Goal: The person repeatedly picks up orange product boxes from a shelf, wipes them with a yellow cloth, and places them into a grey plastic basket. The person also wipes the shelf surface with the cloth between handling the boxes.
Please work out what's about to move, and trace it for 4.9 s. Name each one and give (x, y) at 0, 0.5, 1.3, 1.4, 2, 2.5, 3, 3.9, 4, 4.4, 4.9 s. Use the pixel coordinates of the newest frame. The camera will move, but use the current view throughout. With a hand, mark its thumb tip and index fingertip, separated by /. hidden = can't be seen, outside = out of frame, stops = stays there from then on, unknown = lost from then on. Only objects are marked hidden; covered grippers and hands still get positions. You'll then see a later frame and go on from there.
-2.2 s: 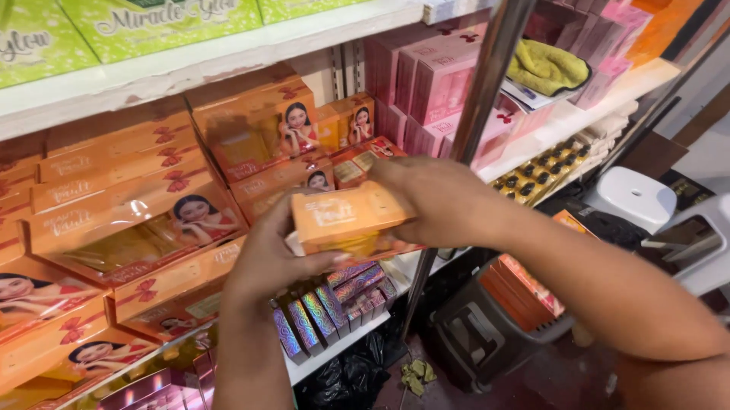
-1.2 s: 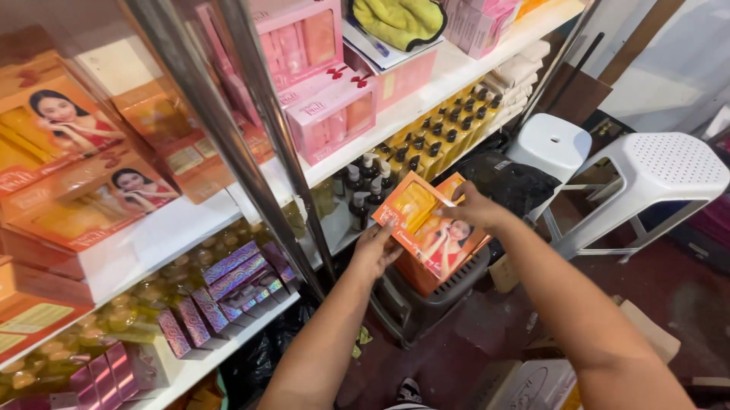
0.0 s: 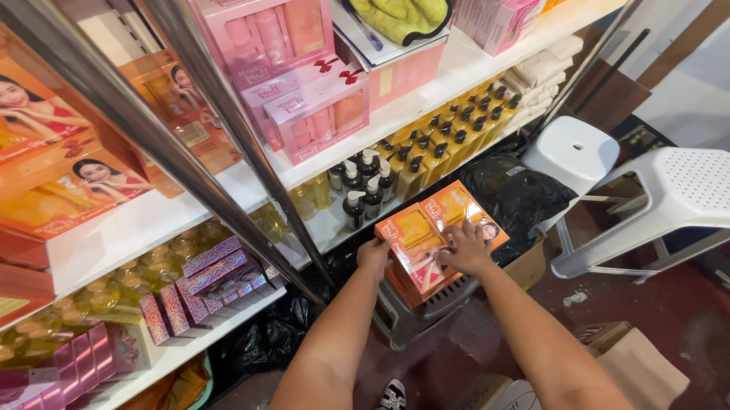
orange product box: (188, 154) (188, 154) (176, 132) (179, 130) (196, 130) (183, 127) (159, 146) (122, 169) (75, 167) (40, 218) (382, 236)
left hand: (390, 238)/(386, 236) (351, 277)/(351, 250) (149, 188)/(132, 147) (149, 189)/(138, 146) (182, 172)/(177, 144) (162, 163)/(158, 120) (130, 179)/(69, 109) (85, 217)/(47, 186) (24, 224)/outside outside (316, 249)/(317, 204)
right hand: (435, 256)/(443, 231) (352, 238)/(347, 209) (191, 179)/(182, 143) (192, 169)/(186, 136) (207, 169)/(201, 137) (198, 163)/(201, 118) (199, 143)/(189, 94) (175, 124)/(173, 116) (142, 121)/(145, 111) (78, 182)/(81, 94) (430, 193)/(431, 175)

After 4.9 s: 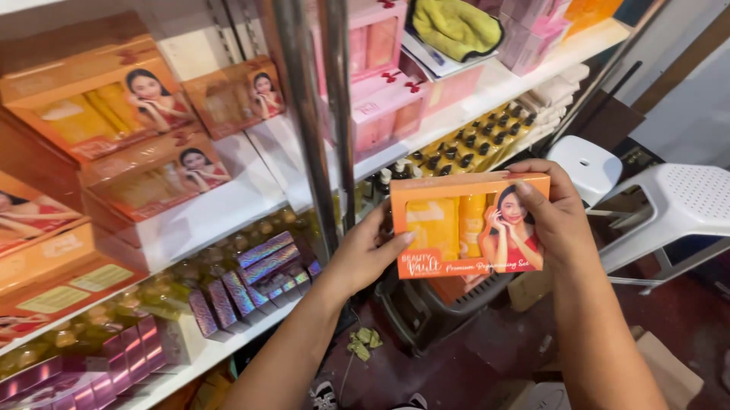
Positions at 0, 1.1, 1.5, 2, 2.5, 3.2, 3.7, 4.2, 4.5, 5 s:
orange product box: (470, 225) (513, 218) (510, 221) (505, 206) stops
orange product box: (236, 97) (236, 97) (236, 97) (236, 97) (236, 97) (236, 97) (249, 85) (260, 91) (263, 95) (270, 117)
left hand: (411, 237)/(404, 200) (484, 209)/(465, 194) (486, 216)/(462, 198) (469, 229)/(464, 202) (307, 214)/(303, 189) (216, 160)/(200, 123) (221, 153)/(204, 111) (220, 153)/(199, 109) (220, 150)/(199, 106) (224, 143)/(206, 103)
right hand: (518, 187)/(516, 173) (541, 226)/(547, 226) (534, 226)/(546, 227) (495, 219)/(519, 196) (341, 240)/(337, 219) (228, 143)/(236, 93) (231, 118)/(224, 82) (230, 125)/(228, 80) (235, 117)/(229, 78) (250, 120)/(247, 107)

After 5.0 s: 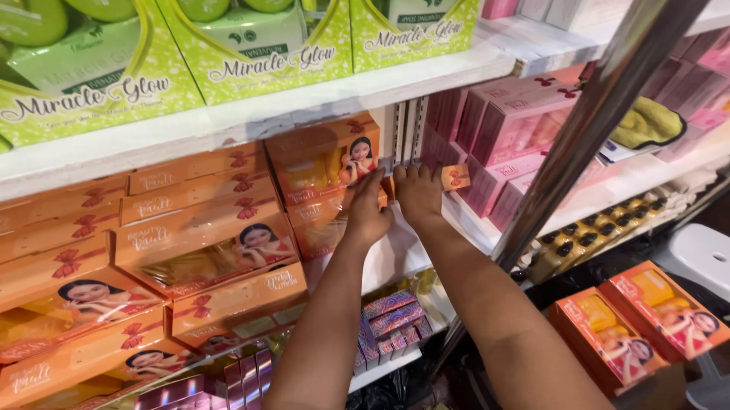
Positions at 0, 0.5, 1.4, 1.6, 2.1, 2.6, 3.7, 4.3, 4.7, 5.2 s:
orange product box: (428, 184) (446, 216) (494, 324) (578, 347) (690, 358) (626, 326) (636, 328) stops
yellow cloth with grey backing: (648, 123) (648, 123) (648, 123) (648, 123) (648, 123) (648, 123) (648, 123) (648, 123) (610, 111) (676, 77)
left hand: (386, 206)/(380, 168) (399, 246)/(392, 196) (431, 336)/(411, 277) (498, 341)/(476, 289) (621, 321)/(601, 312) (572, 291)/(556, 296) (614, 270)/(599, 240) (652, 213)/(639, 165) (627, 214)/(603, 169) (643, 203)/(614, 168)
right hand: (406, 185)/(405, 173) (412, 222)/(413, 201) (545, 347)/(516, 291) (632, 360)/(603, 309) (729, 337)/(707, 321) (669, 344)/(674, 322) (636, 290)/(649, 261) (616, 136)/(629, 121) (600, 132)/(606, 121) (666, 102)/(687, 72)

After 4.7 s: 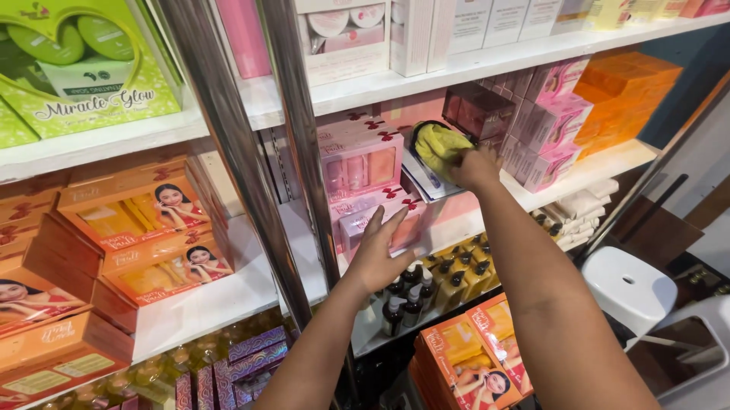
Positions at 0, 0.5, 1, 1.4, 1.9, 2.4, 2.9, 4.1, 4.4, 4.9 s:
yellow cloth with grey backing: (443, 150) (468, 122) (468, 232) (408, 334) (243, 371) (200, 262) (262, 237) (284, 253) (225, 265) (267, 229)
left hand: (420, 253)/(405, 208) (443, 241)/(425, 207) (445, 224)/(404, 197) (401, 300)/(376, 247) (251, 313)/(225, 259) (224, 276)/(183, 240) (233, 283)/(211, 248) (225, 282)/(213, 244) (217, 284)/(210, 246) (219, 283)/(213, 245)
right hand: (444, 169)/(455, 158) (478, 143)/(489, 116) (480, 230)/(494, 222) (448, 292)/(448, 248) (278, 342)/(279, 301) (242, 241)/(250, 219) (257, 252)/(275, 224) (280, 279)/(291, 262) (256, 277)/(262, 236) (252, 243)/(263, 215)

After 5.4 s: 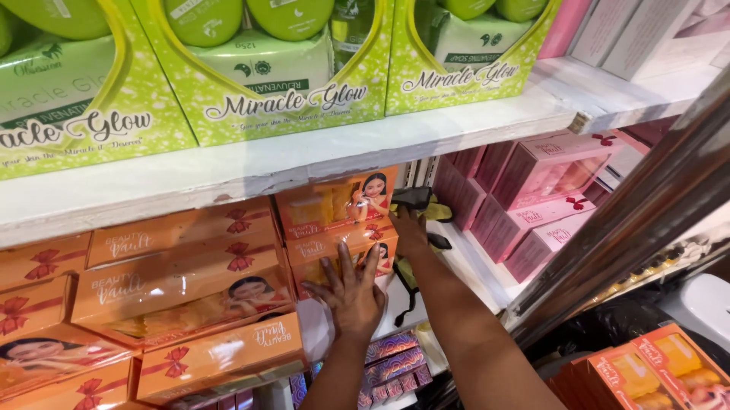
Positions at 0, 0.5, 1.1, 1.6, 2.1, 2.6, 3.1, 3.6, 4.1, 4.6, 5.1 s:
orange product box: (340, 257) (340, 257) (340, 257) (340, 257) (340, 257) (340, 257) (351, 248) (362, 251) (412, 294) stops
yellow cloth with grey backing: (419, 219) (444, 278) (432, 223) (427, 223) (428, 282) (440, 333) (401, 258) (408, 274) (483, 242) (400, 306) (452, 283)
left hand: (376, 287)/(375, 247) (372, 285)/(375, 244) (373, 292)/(378, 249) (372, 283)/(380, 247) (366, 284)/(370, 246) (362, 289)/(337, 244) (357, 282)/(341, 240) (348, 270)/(342, 234) (404, 283)/(381, 274) (358, 291)/(357, 290) (389, 312)/(373, 299)
right hand: (398, 250)/(390, 210) (426, 307)/(420, 276) (433, 214)/(470, 175) (399, 237)/(402, 203) (411, 297)/(407, 263) (438, 359)/(434, 319) (409, 238)/(422, 213) (417, 252)/(421, 233) (489, 231)/(512, 203) (381, 355)/(383, 313) (451, 263)/(464, 250)

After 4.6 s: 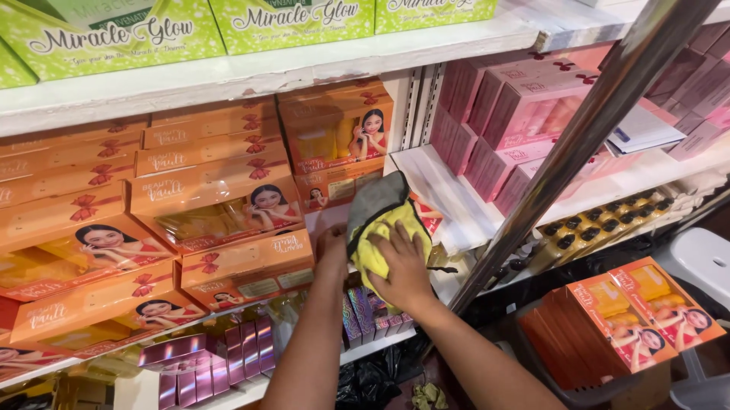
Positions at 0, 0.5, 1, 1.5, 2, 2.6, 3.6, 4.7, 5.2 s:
orange product box: (399, 233) (398, 227) (399, 206) (416, 206) (410, 231) (396, 227) (399, 210) (394, 164) (435, 150)
yellow cloth with grey backing: (388, 230) (438, 219) (436, 227) (434, 266) (452, 208) (478, 250) (420, 207) (446, 209) (399, 247)
left hand: (355, 226)/(354, 227) (379, 239)/(368, 231) (378, 230)/(383, 223) (377, 222)/(375, 214) (369, 224)/(367, 231) (353, 216)/(359, 216) (386, 225)/(360, 204) (376, 206)/(341, 183) (407, 177)/(384, 156)
right hand: (370, 270)/(373, 235) (438, 200)/(451, 191) (439, 230)/(440, 218) (439, 220)/(427, 203) (452, 191)/(427, 187) (478, 216)/(465, 217) (409, 197)/(413, 177) (442, 199)/(481, 179) (432, 221)/(426, 211)

